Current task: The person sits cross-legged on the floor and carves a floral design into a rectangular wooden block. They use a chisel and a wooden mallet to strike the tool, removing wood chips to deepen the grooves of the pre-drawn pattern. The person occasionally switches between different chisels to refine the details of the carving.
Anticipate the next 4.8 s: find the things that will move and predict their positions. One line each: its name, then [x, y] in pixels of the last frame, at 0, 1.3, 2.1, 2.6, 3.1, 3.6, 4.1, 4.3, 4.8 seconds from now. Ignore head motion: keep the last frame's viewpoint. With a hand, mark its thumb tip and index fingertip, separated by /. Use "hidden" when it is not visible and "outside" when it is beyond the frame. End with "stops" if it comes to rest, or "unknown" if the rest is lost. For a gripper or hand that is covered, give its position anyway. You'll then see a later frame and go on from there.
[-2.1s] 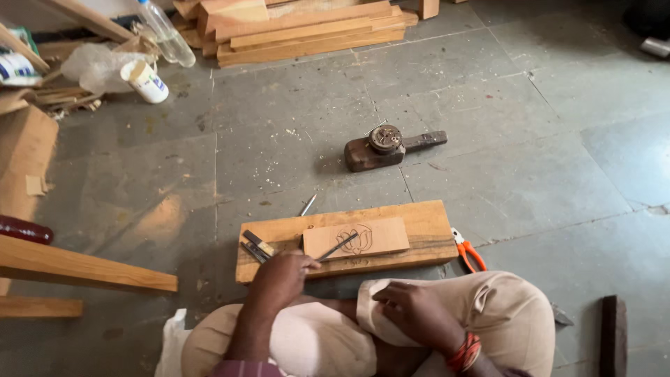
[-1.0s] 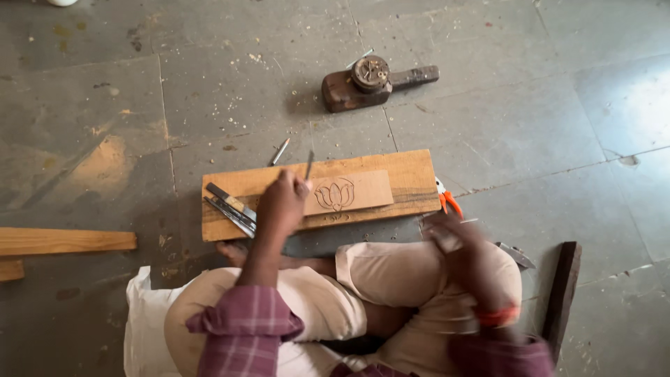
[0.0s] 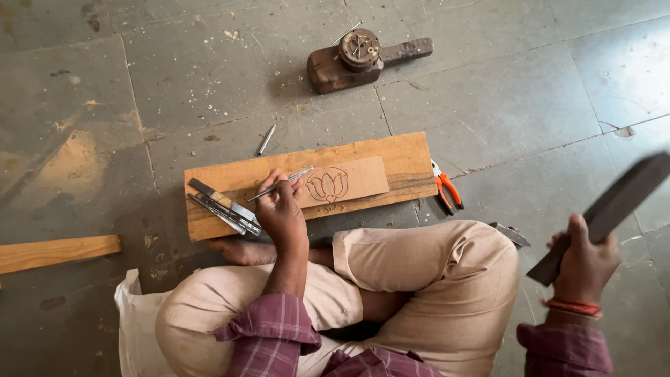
dark wooden mallet stick: [602, 218] [262, 155] [287, 140] [279, 142] [295, 141] [274, 140] [292, 142] [258, 146] [292, 141]
thin dark chisel: [281, 184] hidden hidden hidden hidden [280, 171] stops
left hand: [283, 178]/[278, 169] [296, 175]/[306, 181] [298, 173]/[305, 179] [298, 169]/[304, 178] [297, 169]/[307, 179] [294, 169]/[296, 165] [299, 164]/[303, 178] stops
right hand: [575, 216]/[578, 225] [280, 160]/[243, 149] [280, 158]/[249, 144] [292, 150]/[254, 134] [287, 155]/[261, 139] [285, 150]/[249, 134] [288, 153]/[262, 134] [281, 151]/[244, 135] [290, 153]/[263, 137]

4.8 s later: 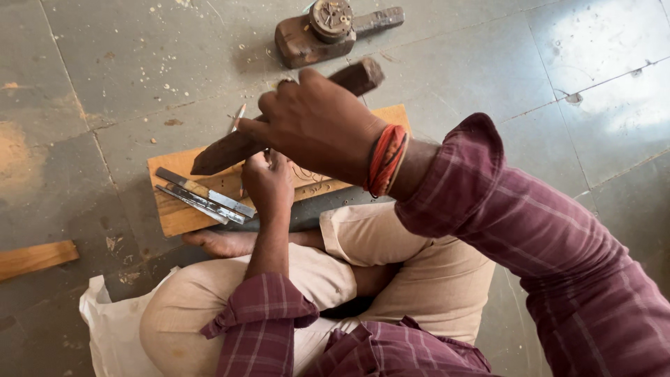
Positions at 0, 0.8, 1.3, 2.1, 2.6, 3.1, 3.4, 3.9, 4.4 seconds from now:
dark wooden mallet stick: [287, 118] [273, 104] [296, 107] [379, 111] [427, 141] [423, 147] [420, 150] [418, 148] [376, 132]
thin dark chisel: [258, 148] [261, 140] [270, 142] [255, 150] [269, 161] [277, 157] [273, 144] [321, 133] [328, 142]
left hand: [278, 145]/[280, 157] [278, 139]/[282, 142] [280, 140]/[282, 145] [255, 141]/[244, 133] [262, 152]/[237, 139] [279, 154]/[265, 139] [271, 146]/[256, 124] [304, 145]/[310, 129] [310, 152]/[307, 140]
right hand: [274, 133]/[240, 115] [275, 117]/[234, 97] [281, 115]/[255, 100] [394, 156]/[391, 120] [423, 152]/[421, 153] [417, 155]/[415, 157] [415, 158]/[415, 159] [413, 160]/[409, 157] [395, 171]/[408, 130]

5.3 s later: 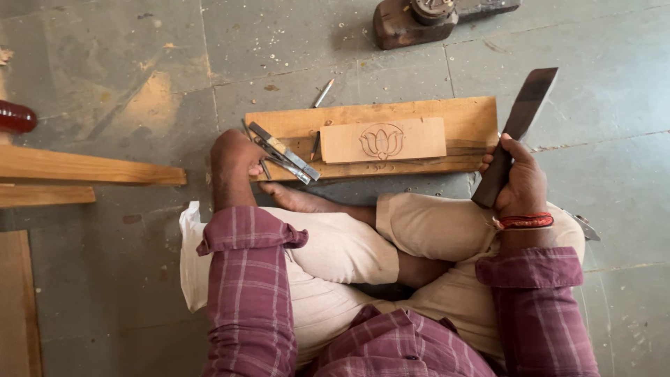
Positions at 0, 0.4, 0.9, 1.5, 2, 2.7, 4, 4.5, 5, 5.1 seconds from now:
dark wooden mallet stick: [515, 137] [515, 134] [514, 134] [506, 133] [499, 129] [488, 129] stops
thin dark chisel: [256, 150] [249, 139] [295, 136] stops
narrow steel gouge: hidden hidden hidden [255, 164] [265, 117] [242, 132] [248, 151] [247, 147] [251, 150] [248, 156]
left hand: [260, 152]/[257, 159] [252, 143]/[243, 138] [288, 148]/[275, 154] [257, 151]/[252, 161] [266, 114]/[265, 115] [258, 133]/[254, 131] [279, 155]/[277, 161] [281, 153]/[280, 159] [254, 148]/[235, 154] [253, 150]/[237, 155]
right hand: [507, 137]/[503, 141] [505, 136]/[501, 137] [503, 137]/[502, 139] [496, 137]/[494, 138] [488, 133]/[488, 135] [478, 137]/[477, 138] stops

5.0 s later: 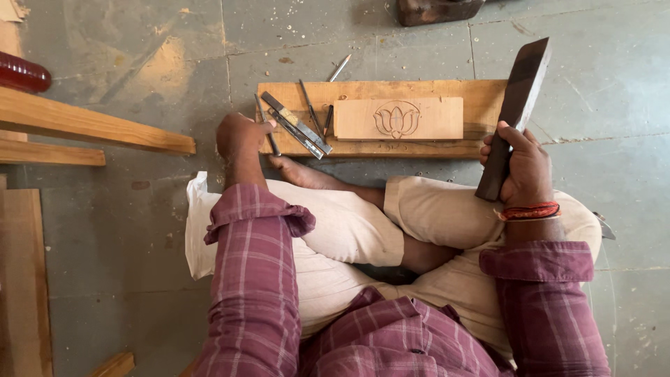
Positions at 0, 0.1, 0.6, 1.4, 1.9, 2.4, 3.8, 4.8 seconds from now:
dark wooden mallet stick: [514, 118] [513, 119] [513, 117] [511, 105] [358, 94] [332, 64] [519, 124] [516, 121]
narrow steel gouge: [267, 126] [264, 132] [256, 101] [348, 119] hidden hidden [272, 124] [272, 124]
flat silver chisel: [296, 135] [296, 135] [296, 135] [296, 135] [296, 135] [296, 135] [296, 135] [305, 125]
left hand: [271, 123]/[251, 128] [269, 126]/[252, 130] [264, 96]/[263, 101] [361, 114]/[364, 110] [365, 120]/[357, 111] [369, 117]/[362, 109] [283, 126]/[264, 133] [311, 144]/[308, 123]
right hand: [503, 124]/[501, 126] [504, 125]/[502, 127] [504, 123]/[501, 125] [490, 121]/[497, 115] [426, 130]/[440, 82] [414, 114]/[422, 62] [512, 129]/[507, 129] [509, 130]/[503, 128]

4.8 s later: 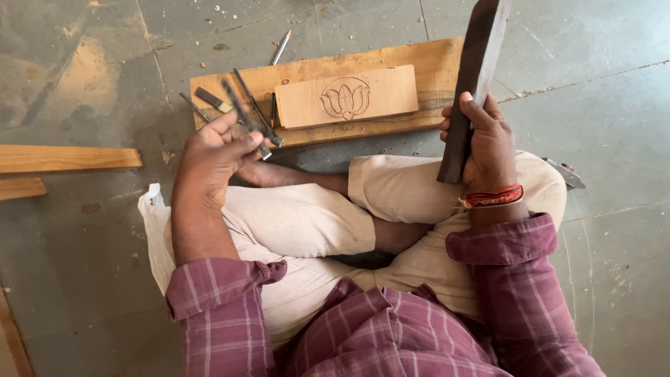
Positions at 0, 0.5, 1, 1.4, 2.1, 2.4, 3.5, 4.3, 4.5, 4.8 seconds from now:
dark wooden mallet stick: [473, 86] [466, 90] [466, 88] [381, 45] [268, 100] [257, 110] [267, 101] [325, 93] [304, 96] [307, 106]
flat silver chisel: [244, 117] [264, 109] [285, 80] [276, 83] hidden hidden hidden [306, 138] [280, 137] [284, 138]
left hand: [255, 138]/[249, 112] [288, 105]/[272, 98] [308, 83]/[298, 78] [304, 88]/[294, 87] [309, 111]/[310, 123] [321, 116]/[304, 113] [308, 118]/[309, 119] [320, 124]/[319, 122] [305, 124]/[311, 122] [314, 126]/[307, 119]
right hand: [466, 96]/[461, 94] [459, 99]/[455, 97] [455, 99]/[456, 87] [375, 97]/[391, 28] [272, 97]/[240, 83] [264, 102]/[222, 94] [286, 92]/[236, 80] [313, 98]/[272, 85] [321, 97]/[283, 78] [309, 100]/[272, 84]

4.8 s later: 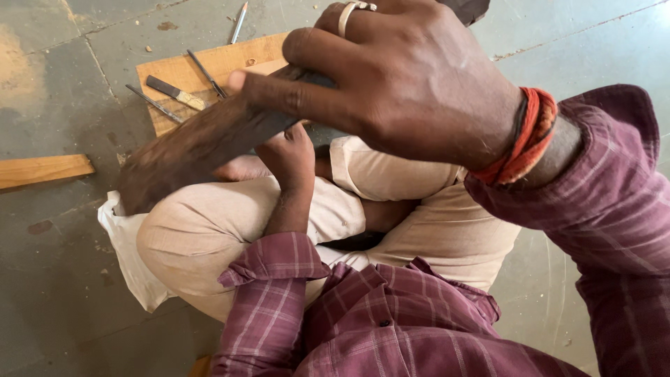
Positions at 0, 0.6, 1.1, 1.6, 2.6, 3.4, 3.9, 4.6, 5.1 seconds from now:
dark wooden mallet stick: [293, 99] [315, 111] [328, 74] [370, 93] [469, 87] [307, 261] [326, 252] [333, 217] [334, 253]
flat silver chisel: [257, 127] [265, 129] [271, 131] [271, 129] [273, 127] [322, 134] [323, 137] [325, 137] [328, 134]
left hand: [287, 106]/[277, 99] [314, 110]/[299, 98] [293, 110]/[290, 106] [337, 125]/[357, 108] [293, 114]/[282, 118] [334, 121]/[329, 130] [336, 119]/[332, 127] stops
right hand: [294, 90]/[247, 75] [329, 103]/[261, 106] [378, 84]/[335, 40] [352, 103]/[296, 99] [460, 89]/[452, 94] [379, 251]/[341, 265] [384, 232]/[356, 243] [381, 239]/[367, 205] [389, 242]/[371, 225]

